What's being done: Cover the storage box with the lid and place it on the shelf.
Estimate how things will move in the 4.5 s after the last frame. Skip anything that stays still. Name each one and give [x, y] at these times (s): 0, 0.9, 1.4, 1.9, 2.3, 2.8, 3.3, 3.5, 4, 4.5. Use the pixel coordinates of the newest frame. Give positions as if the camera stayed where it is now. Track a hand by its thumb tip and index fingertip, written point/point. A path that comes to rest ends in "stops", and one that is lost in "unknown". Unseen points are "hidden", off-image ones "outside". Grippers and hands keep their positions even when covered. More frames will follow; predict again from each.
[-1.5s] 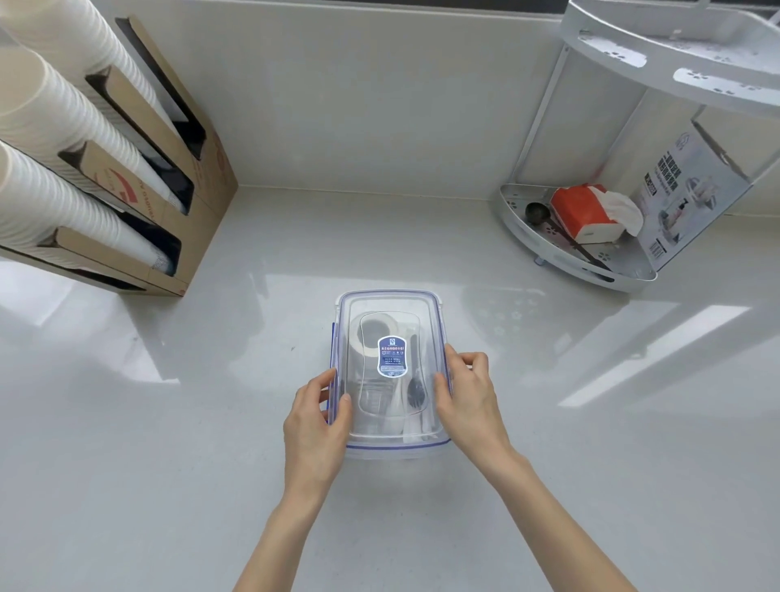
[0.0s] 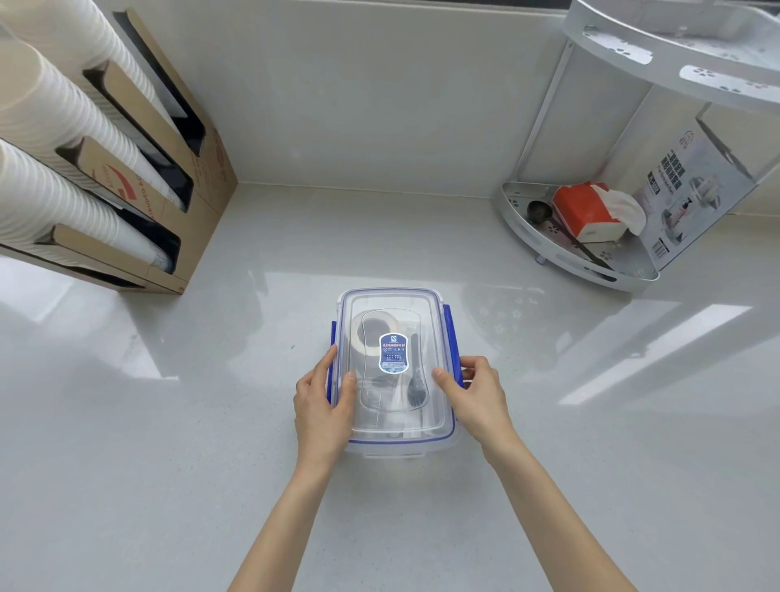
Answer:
clear plastic storage box with blue-clip lid: [392, 370] [391, 370] [392, 370] [391, 370] [393, 371] [429, 390] [458, 398] [490, 388] [587, 300] [741, 148]
left hand: [351, 369]/[336, 341] [353, 369]/[305, 348] [349, 368]/[328, 353] [348, 370]/[329, 352] [353, 371]/[332, 352] [394, 402]/[379, 392] [429, 416]/[416, 402] [463, 410]/[445, 394] [558, 330]/[548, 323] [710, 171]/[701, 165]
right hand: [435, 365]/[451, 360] [440, 364]/[454, 364] [440, 364]/[452, 364] [439, 364]/[451, 362] [428, 387]/[457, 366] [488, 390]/[499, 387] [532, 408]/[527, 401] [570, 398]/[561, 384] [694, 291]/[685, 273] outside

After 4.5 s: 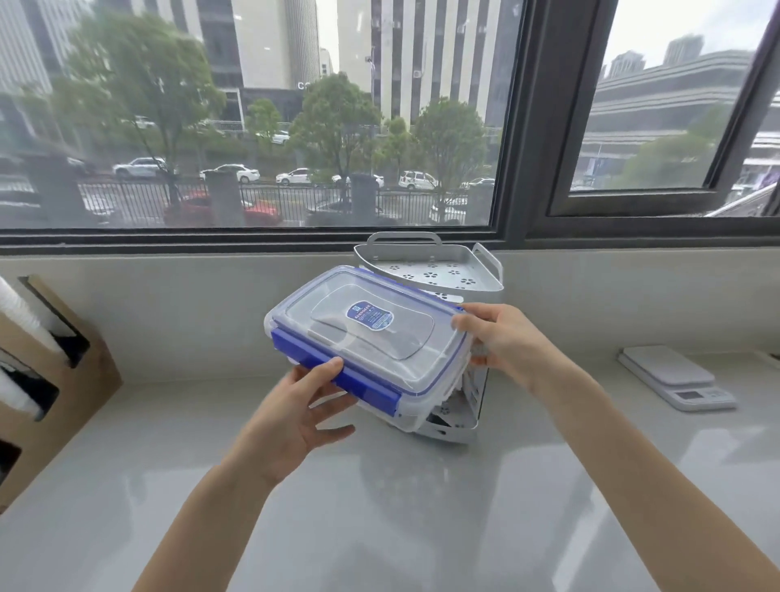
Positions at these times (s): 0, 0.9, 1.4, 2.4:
clear plastic storage box with blue-clip lid: [370, 341] [415, 231] [425, 233] [427, 249]
left hand: [340, 358]/[345, 354] [393, 233]/[392, 241] [406, 232]/[404, 242] [387, 230]/[380, 231]
right hand: [450, 318]/[438, 315] [474, 210]/[473, 215] [477, 214]/[474, 217] [475, 232]/[481, 230]

